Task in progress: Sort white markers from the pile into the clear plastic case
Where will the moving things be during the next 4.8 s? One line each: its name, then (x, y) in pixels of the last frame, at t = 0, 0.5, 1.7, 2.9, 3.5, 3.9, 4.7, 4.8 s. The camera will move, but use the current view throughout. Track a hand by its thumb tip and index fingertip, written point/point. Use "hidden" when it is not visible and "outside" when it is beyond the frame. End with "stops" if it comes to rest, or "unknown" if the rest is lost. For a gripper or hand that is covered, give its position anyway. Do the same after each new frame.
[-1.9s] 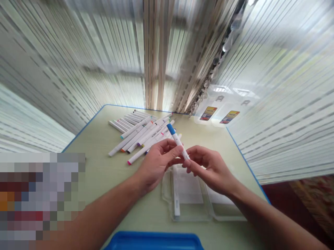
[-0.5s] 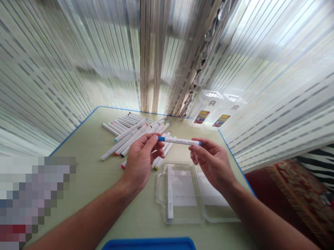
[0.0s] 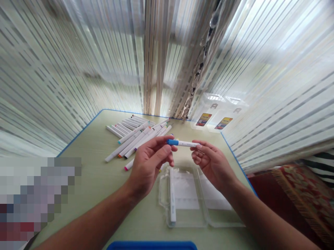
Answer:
white marker with blue caps: (184, 144) (185, 146) (190, 150) (193, 148) stops
left hand: (173, 146)/(174, 139) (172, 148)/(177, 143) (178, 151)/(182, 150) (179, 151)/(183, 147) (178, 151)/(181, 148) (176, 151)/(178, 147) (175, 147)/(178, 149) (176, 147)/(180, 148)
right hand: (196, 146)/(194, 142) (200, 144)/(199, 142) (203, 143)/(201, 141) (206, 141)/(205, 141) stops

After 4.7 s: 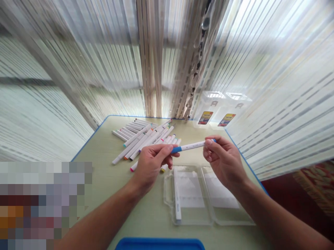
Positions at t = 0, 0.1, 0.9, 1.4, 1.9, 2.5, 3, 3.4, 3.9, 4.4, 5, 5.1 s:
white marker with blue caps: (193, 146) (193, 145) (192, 150) (193, 146) (194, 146) (194, 146) (192, 148) (190, 148) (188, 150) (186, 153) (189, 157) (190, 159)
left hand: (176, 147)/(179, 148) (176, 146)/(180, 148) (179, 151)/(184, 153) (180, 153)/(181, 148) (179, 152)/(180, 149) (179, 151)/(179, 149) (180, 152)/(178, 153) (183, 157)/(180, 151) (181, 151)/(179, 151) (180, 150)/(179, 155) (184, 157)/(186, 154) (184, 158)/(187, 155)
right hand: (206, 140)/(207, 140) (206, 140)/(207, 140) (205, 140)/(205, 140) (206, 140)/(208, 140) (206, 141)/(208, 141) (206, 141)/(208, 141) (204, 143)/(206, 143) (203, 143)/(205, 143) (200, 146)/(202, 147) (192, 154)/(192, 152) (186, 160)/(191, 159) (184, 162)/(190, 161)

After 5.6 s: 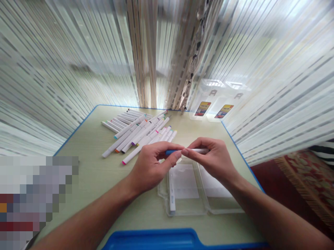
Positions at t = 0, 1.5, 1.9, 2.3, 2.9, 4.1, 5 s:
white marker with blue caps: (188, 152) (180, 147) (178, 146) (176, 146) (175, 146) (176, 146) (180, 143)
left hand: (183, 155)/(185, 151) (168, 141)/(172, 142) (164, 138)/(166, 140) (163, 137)/(164, 139) (161, 136)/(162, 138) (160, 135)/(162, 138) (166, 137)/(170, 137)
right hand: (180, 154)/(186, 154) (184, 149)/(179, 148) (183, 153)/(177, 146) (187, 151)/(178, 144) (190, 153)/(179, 144) (190, 155)/(182, 144) (188, 143)/(185, 146)

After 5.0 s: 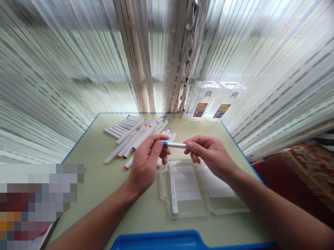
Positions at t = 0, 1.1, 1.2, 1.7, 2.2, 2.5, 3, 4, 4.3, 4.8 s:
white marker with blue caps: (178, 145) (191, 156) (191, 155) (184, 154) (186, 154) (187, 152) (185, 150) (178, 143) (179, 140) (182, 143)
left hand: (163, 141)/(168, 140) (182, 160)/(191, 154) (180, 158)/(186, 153) (178, 154)/(178, 152) (179, 157)/(180, 154) (176, 153)/(180, 148) (170, 147)/(177, 145) (157, 137)/(164, 138) (159, 140)/(168, 138) (169, 153)/(174, 139)

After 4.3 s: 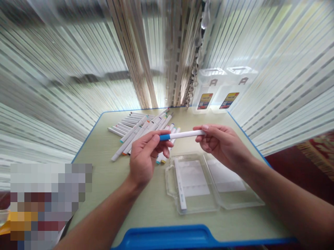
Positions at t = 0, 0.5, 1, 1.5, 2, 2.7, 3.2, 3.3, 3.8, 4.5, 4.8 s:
white marker with blue caps: (183, 135) (187, 137) (191, 145) (186, 135) (188, 136) (190, 145) (194, 148) (193, 148) (187, 145) (181, 142) (179, 140)
left hand: (161, 135)/(171, 133) (173, 149)/(178, 134) (185, 162)/(188, 146) (170, 141)/(176, 134) (174, 142)/(176, 138) (180, 146)/(183, 145) (182, 149)/(186, 148) (183, 150)/(186, 148) (180, 145)/(178, 144) (166, 135)/(167, 138) (162, 134)/(164, 136)
right hand: (201, 127)/(194, 130) (202, 125)/(197, 128) (199, 127)/(195, 132) (201, 125)/(197, 129) (202, 125)/(198, 130) (185, 149)/(188, 147) (184, 151)/(188, 153) (184, 150)/(187, 153) (185, 148)/(185, 150) (188, 151)/(182, 142) (193, 144)/(184, 138)

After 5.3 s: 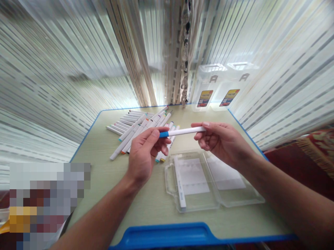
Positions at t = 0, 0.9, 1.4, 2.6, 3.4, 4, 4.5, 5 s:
white marker with blue caps: (182, 131) (187, 132) (186, 131) (183, 138) (192, 146) (188, 143) (182, 139) (177, 136)
left hand: (160, 130)/(169, 130) (172, 143)/(178, 131) (169, 135)/(173, 131) (177, 141)/(172, 138) (181, 148)/(182, 147) (181, 146)/(176, 142) (172, 138)/(169, 136) (164, 135)/(162, 133)
right hand: (201, 124)/(192, 126) (202, 123)/(197, 124) (202, 123)/(196, 125) (188, 141)/(185, 138) (182, 150)/(186, 150) (185, 146)/(181, 144) (188, 144)/(182, 138) (193, 138)/(186, 134)

